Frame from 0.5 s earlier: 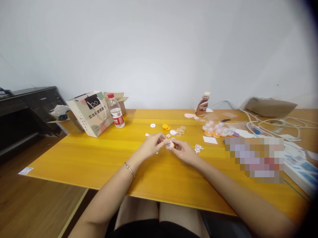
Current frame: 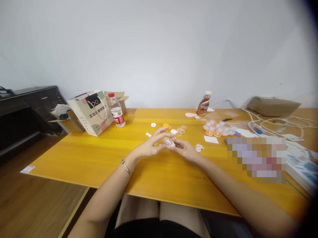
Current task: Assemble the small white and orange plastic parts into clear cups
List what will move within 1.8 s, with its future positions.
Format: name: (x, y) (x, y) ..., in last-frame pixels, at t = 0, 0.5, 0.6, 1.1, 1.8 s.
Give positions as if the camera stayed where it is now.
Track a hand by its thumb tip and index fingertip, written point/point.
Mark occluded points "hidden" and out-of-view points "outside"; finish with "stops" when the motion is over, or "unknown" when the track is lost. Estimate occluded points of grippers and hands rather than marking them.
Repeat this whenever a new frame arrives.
small clear plastic cup: (170, 143) (171, 147) (171, 149) (191, 129) (206, 126)
left hand: (169, 145)/(172, 139) (169, 145)/(166, 146) (170, 146)/(168, 146) (152, 130)/(153, 128) (150, 134)/(153, 134)
right hand: (169, 148)/(163, 143) (169, 150)/(164, 144) (170, 151)/(165, 148) (188, 132)/(192, 129) (199, 128)/(202, 125)

